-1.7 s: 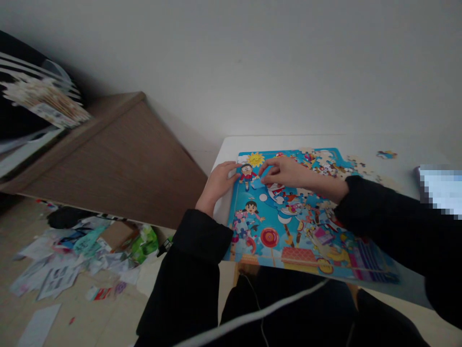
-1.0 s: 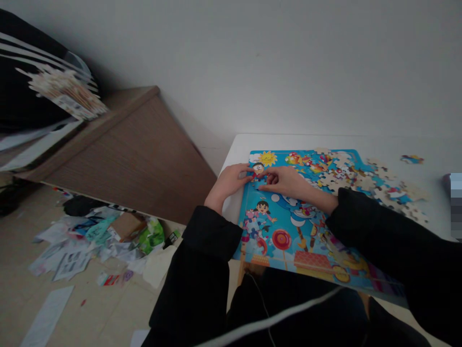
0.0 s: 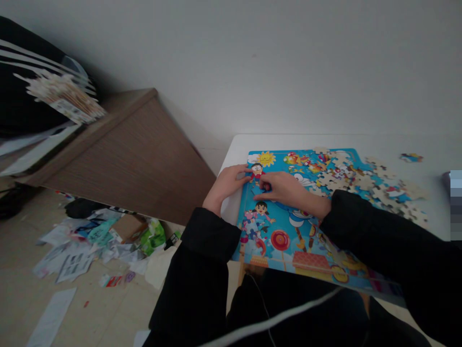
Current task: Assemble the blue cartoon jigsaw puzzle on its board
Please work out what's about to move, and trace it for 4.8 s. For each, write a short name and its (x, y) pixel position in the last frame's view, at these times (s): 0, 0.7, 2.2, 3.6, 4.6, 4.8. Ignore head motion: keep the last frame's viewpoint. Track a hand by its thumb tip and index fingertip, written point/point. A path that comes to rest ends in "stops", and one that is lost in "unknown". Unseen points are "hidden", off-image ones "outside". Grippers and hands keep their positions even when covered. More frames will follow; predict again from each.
blue and white puzzle piece: hidden hidden hidden (299, 184) (277, 190) (262, 188)
right hand: (254, 198)/(261, 191) (251, 198)/(257, 191) (254, 192)/(255, 185) (303, 186)/(297, 185) (280, 197)/(271, 187) (270, 194)/(258, 185)

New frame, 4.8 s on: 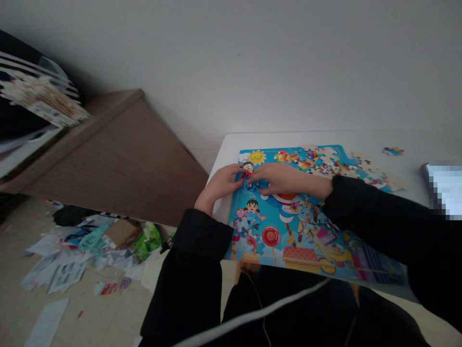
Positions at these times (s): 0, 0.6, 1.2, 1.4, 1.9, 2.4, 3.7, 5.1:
left hand: (243, 181)/(249, 172) (248, 185)/(249, 173) (249, 184)/(251, 174) (249, 184)/(250, 174) (249, 184)/(250, 174) (249, 187)/(251, 174) (246, 184)/(246, 171) (252, 184)/(252, 171)
right hand: (261, 192)/(249, 183) (256, 190)/(251, 185) (255, 190)/(253, 186) (256, 189)/(252, 186) (252, 189)/(250, 186) (252, 189)/(251, 187) (307, 183)/(300, 175) (315, 206)/(308, 196)

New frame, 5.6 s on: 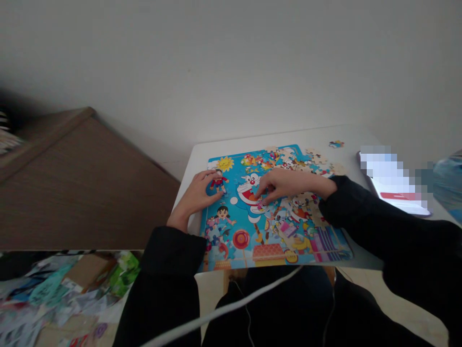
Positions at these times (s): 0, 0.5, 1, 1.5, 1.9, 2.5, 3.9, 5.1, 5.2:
pink wafer-pattern puzzle piece: hidden hidden hidden hidden hidden (268, 209) (258, 238) (261, 251) (262, 250)
pink wafer-pattern puzzle piece: hidden hidden hidden hidden hidden hidden (277, 229) (278, 242) (278, 242)
left hand: (222, 192)/(222, 179) (237, 189)/(237, 180) (237, 217)/(235, 207) (216, 228)/(219, 222) (246, 233)/(249, 220) (268, 232)/(268, 218) (260, 249)/(261, 234) (259, 247)/(253, 243) (257, 244)/(254, 244)
right hand: (262, 205)/(257, 201) (256, 205)/(255, 200) (254, 222)/(249, 198) (286, 218)/(273, 206) (284, 215)/(277, 206) (292, 209)/(288, 209) (280, 237)/(277, 228) (279, 250)/(277, 242) (278, 249)/(277, 241)

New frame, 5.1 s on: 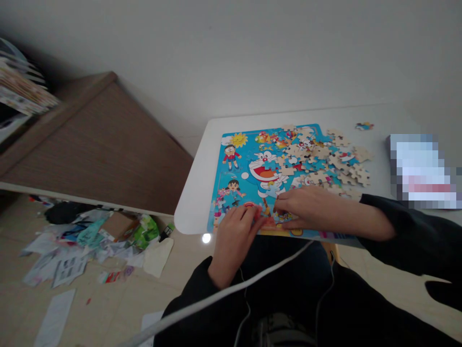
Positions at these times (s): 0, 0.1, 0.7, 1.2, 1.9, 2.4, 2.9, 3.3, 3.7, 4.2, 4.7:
left hand: (264, 217)/(259, 213) (263, 215)/(259, 215) (265, 221)/(264, 215) (273, 238)/(267, 220) (269, 242)/(276, 230) (271, 248)/(278, 234) (267, 245)/(275, 234) (263, 244)/(272, 232) (266, 243)/(273, 229) stops
right hand: (282, 223)/(281, 216) (282, 222)/(282, 215) (286, 220)/(283, 217) (291, 202)/(287, 205) (285, 220)/(289, 214) (284, 223)/(286, 213) (284, 221)/(288, 213) (286, 220)/(287, 213) stops

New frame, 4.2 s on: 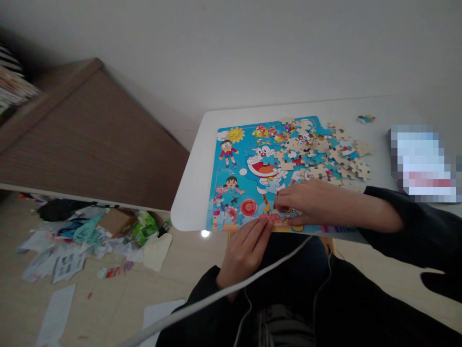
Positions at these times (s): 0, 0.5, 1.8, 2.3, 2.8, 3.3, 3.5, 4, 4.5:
left hand: (265, 239)/(273, 226) (268, 239)/(275, 225) (273, 239)/(280, 224) (271, 238)/(280, 224) (271, 238)/(280, 225) (275, 239)/(284, 226) (281, 240)/(288, 226) stops
right hand: (286, 218)/(283, 213) (288, 217)/(285, 211) (285, 204)/(282, 205) (286, 210)/(280, 218) (287, 208)/(282, 210) (294, 211)/(287, 214) (294, 209)/(290, 212) (295, 209)/(291, 214) (292, 211)/(291, 212)

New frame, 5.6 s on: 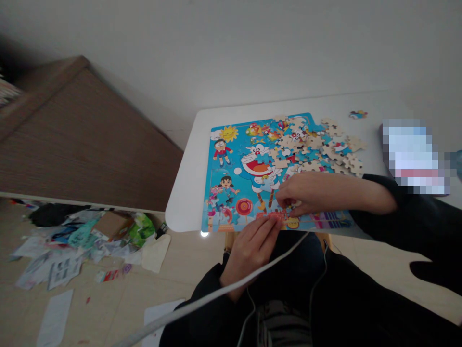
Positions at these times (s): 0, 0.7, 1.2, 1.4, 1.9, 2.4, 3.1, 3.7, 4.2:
yellow puzzle piece: hidden hidden (310, 199) (311, 203) (313, 200) (381, 105) (373, 108) (366, 111) (366, 111)
left hand: (275, 238)/(283, 224) (269, 239)/(276, 228) (267, 236)/(274, 228) (278, 234)/(284, 224) (286, 232)/(290, 222) (287, 227)/(291, 222) (294, 225)/(297, 213) (296, 227)/(296, 213) (288, 233)/(293, 216)
right hand: (287, 212)/(287, 209) (284, 213)/(282, 211) (322, 195)/(321, 192) (312, 208)/(318, 201) (318, 202)/(319, 197) (394, 96)/(380, 104) (361, 123)/(347, 121) (326, 166)/(321, 158) (330, 160)/(327, 156)

